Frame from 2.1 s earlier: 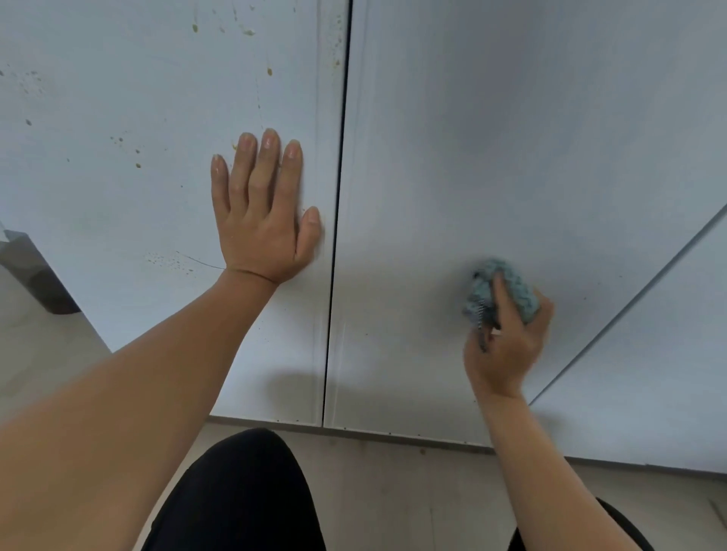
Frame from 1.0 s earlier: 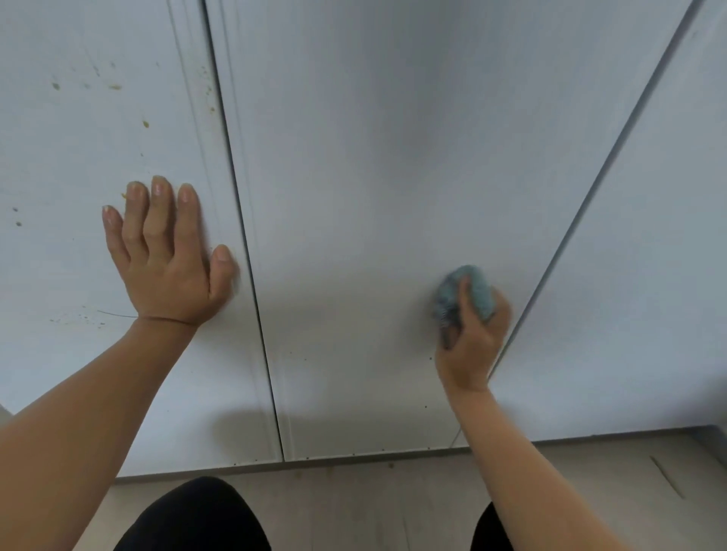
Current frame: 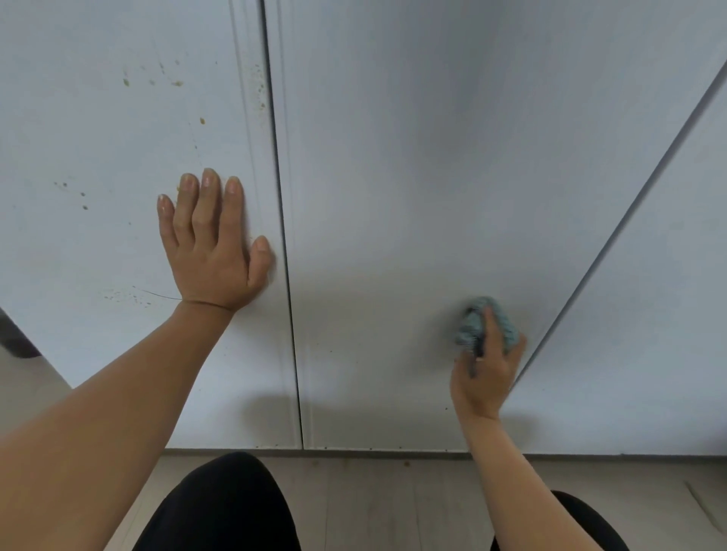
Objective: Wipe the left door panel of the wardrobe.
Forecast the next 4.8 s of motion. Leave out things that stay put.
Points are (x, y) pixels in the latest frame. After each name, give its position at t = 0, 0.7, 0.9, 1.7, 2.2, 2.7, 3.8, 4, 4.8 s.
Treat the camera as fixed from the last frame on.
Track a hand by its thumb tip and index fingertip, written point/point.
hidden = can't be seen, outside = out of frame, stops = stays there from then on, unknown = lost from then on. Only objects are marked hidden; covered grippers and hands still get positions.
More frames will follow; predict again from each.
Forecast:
blue-green knitted rag: (484, 326) (350, 328) (316, 319) (384, 318) (356, 390) (393, 379) (485, 346) (462, 390) (503, 388)
right hand: (475, 341)/(490, 309) (351, 339)/(359, 308) (328, 324)/(315, 303) (393, 317)/(380, 302) (368, 387)/(365, 391) (406, 378)/(397, 373) (489, 350)/(481, 340) (472, 393)/(462, 381) (490, 397)/(493, 385)

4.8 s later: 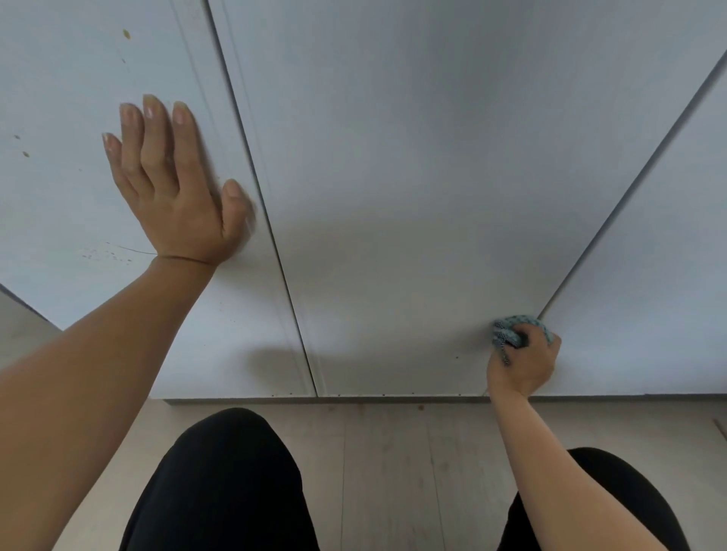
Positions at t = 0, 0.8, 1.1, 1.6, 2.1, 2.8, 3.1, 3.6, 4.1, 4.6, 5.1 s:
blue-green knitted rag: (518, 333) (466, 341) (470, 328) (391, 330) (324, 363) (347, 363) (369, 360) (459, 353) (461, 388) (473, 391) (444, 396)
left hand: (215, 169)/(160, 106) (219, 168)/(167, 105) (216, 166)/(167, 105) (215, 166)/(167, 109) (218, 169)/(169, 108) (215, 169)/(163, 114) (226, 186)/(171, 133) (317, 297)/(254, 260) stops
right hand: (503, 342)/(508, 330) (446, 341)/(454, 339) (455, 337)/(468, 323) (376, 344)/(383, 321) (323, 376)/(316, 354) (345, 372)/(355, 360) (362, 365)/(369, 356) (447, 354)/(463, 347) (455, 390)/(466, 382) (466, 397)/(468, 389) (445, 400)/(448, 392)

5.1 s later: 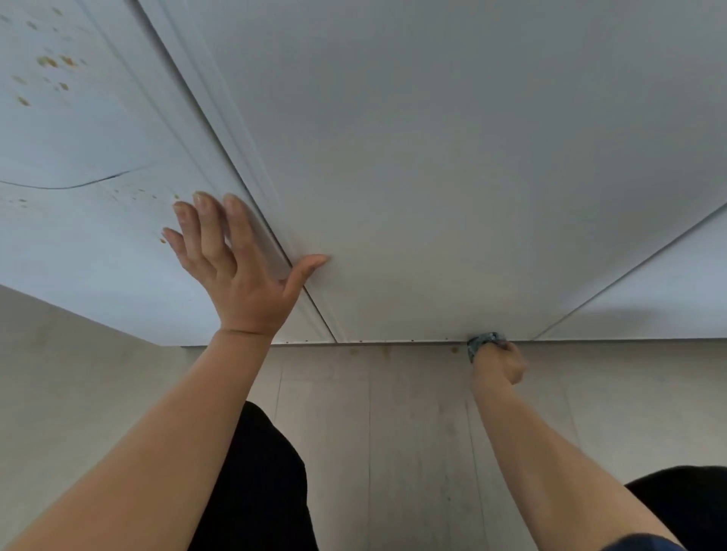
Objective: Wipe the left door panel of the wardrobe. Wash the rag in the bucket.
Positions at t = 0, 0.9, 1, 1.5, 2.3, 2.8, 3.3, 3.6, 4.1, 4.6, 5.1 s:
blue-green knitted rag: (485, 343) (425, 348) (440, 349) (391, 350) (479, 360) (419, 354) (353, 358) (345, 393) outside hidden hidden
left hand: (317, 245)/(215, 195) (316, 250)/(220, 200) (317, 251)/(221, 200) (287, 248)/(227, 202) (295, 255)/(233, 208) (294, 259)/(233, 212) (296, 260)/(238, 215) (287, 259)/(245, 211) outside unknown
right hand: (486, 346)/(490, 339) (419, 345)/(431, 344) (433, 345)/(444, 348) (387, 342)/(404, 337) (473, 371)/(477, 369) (421, 375)/(421, 363) (364, 373)/(354, 352) (345, 397)/(341, 395) outside unknown

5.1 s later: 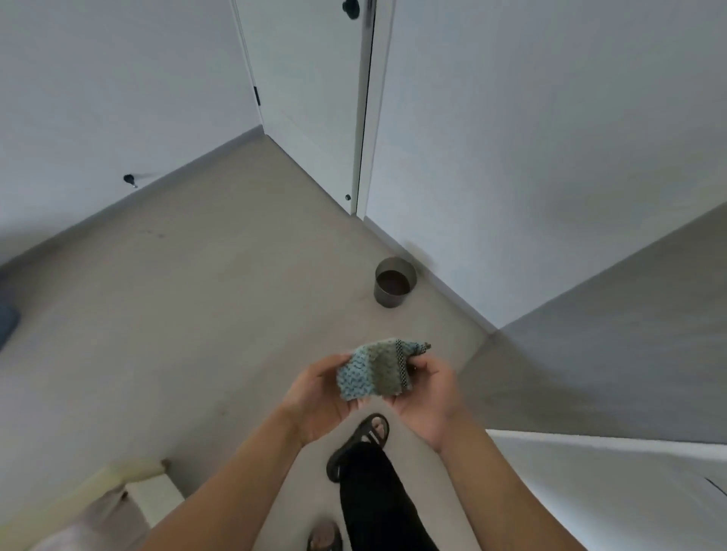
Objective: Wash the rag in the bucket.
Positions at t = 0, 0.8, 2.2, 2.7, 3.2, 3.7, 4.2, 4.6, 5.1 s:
blue-green knitted rag: (376, 369) (398, 255) (390, 271) (399, 274) (395, 269) (397, 273) (392, 272) (396, 273) (412, 274)
left hand: (359, 354)/(375, 359) (379, 253)/(380, 255) (389, 257)/(388, 258) (393, 274)/(393, 272) (392, 271)/(397, 275) (387, 268)/(392, 270) (390, 274)/(396, 277) (391, 272)/(396, 273) (393, 256)/(395, 258)
right hand: (405, 358)/(382, 347) (404, 257)/(402, 255) (392, 273)/(392, 268) (403, 267)/(403, 270) (397, 261)/(397, 262) (403, 268)/(397, 269) (401, 259)/(394, 260) (403, 266)/(398, 266) (408, 262)/(404, 261)

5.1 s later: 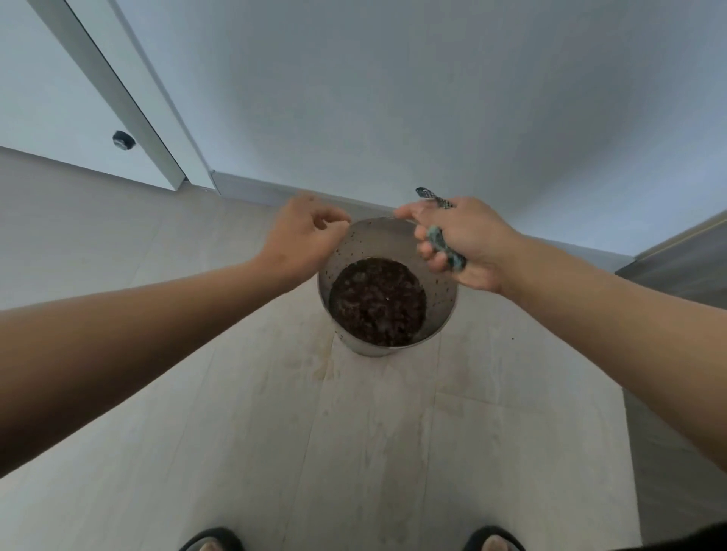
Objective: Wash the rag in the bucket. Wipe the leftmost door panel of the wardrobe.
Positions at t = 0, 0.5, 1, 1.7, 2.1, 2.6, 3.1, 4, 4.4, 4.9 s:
blue-green knitted rag: (444, 245) (387, 237) (460, 191) hidden hidden hidden hidden hidden hidden hidden
left hand: (349, 221)/(359, 224) (336, 227)/(342, 261) (406, 135)/(398, 166) unknown
right hand: (410, 214)/(395, 219) (377, 232)/(393, 260) (474, 117)/(434, 142) unknown

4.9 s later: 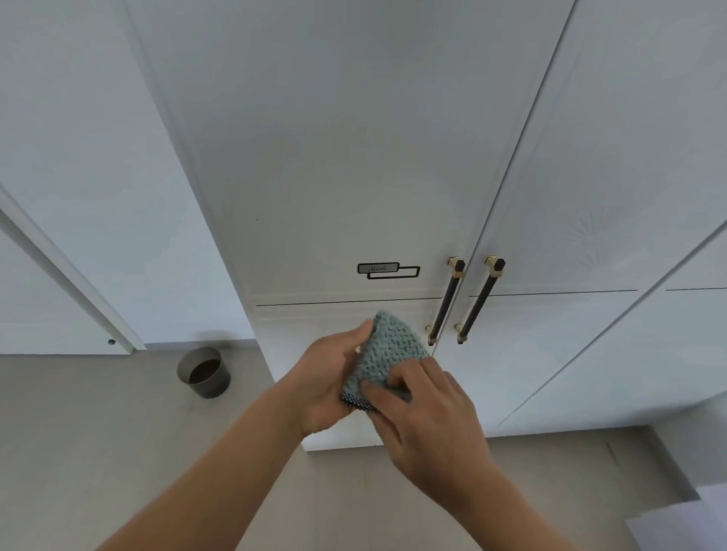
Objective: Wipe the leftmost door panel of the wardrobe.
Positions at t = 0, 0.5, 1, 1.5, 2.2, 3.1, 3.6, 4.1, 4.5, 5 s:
blue-green knitted rag: (385, 358) (402, 377) (421, 363) (423, 369) (413, 353) (395, 340) (389, 385) (408, 398) (405, 401) (373, 417)
left hand: (375, 330)/(402, 346) (363, 327)/(368, 354) (396, 372)/(371, 321) (413, 401)/(396, 357) (396, 383)/(381, 352) (366, 345)/(358, 329) (382, 406)/(385, 392) (395, 428)/(402, 423) (394, 434)/(402, 415) (374, 415)/(373, 413)
right hand: (367, 410)/(367, 393) (437, 351)/(413, 354) (448, 367)/(449, 325) (440, 378)/(437, 343) (437, 364)/(438, 334) (422, 366)/(431, 350) (411, 379)/(384, 387) (402, 389)/(390, 379) (405, 397)/(399, 386) (367, 417)/(368, 408)

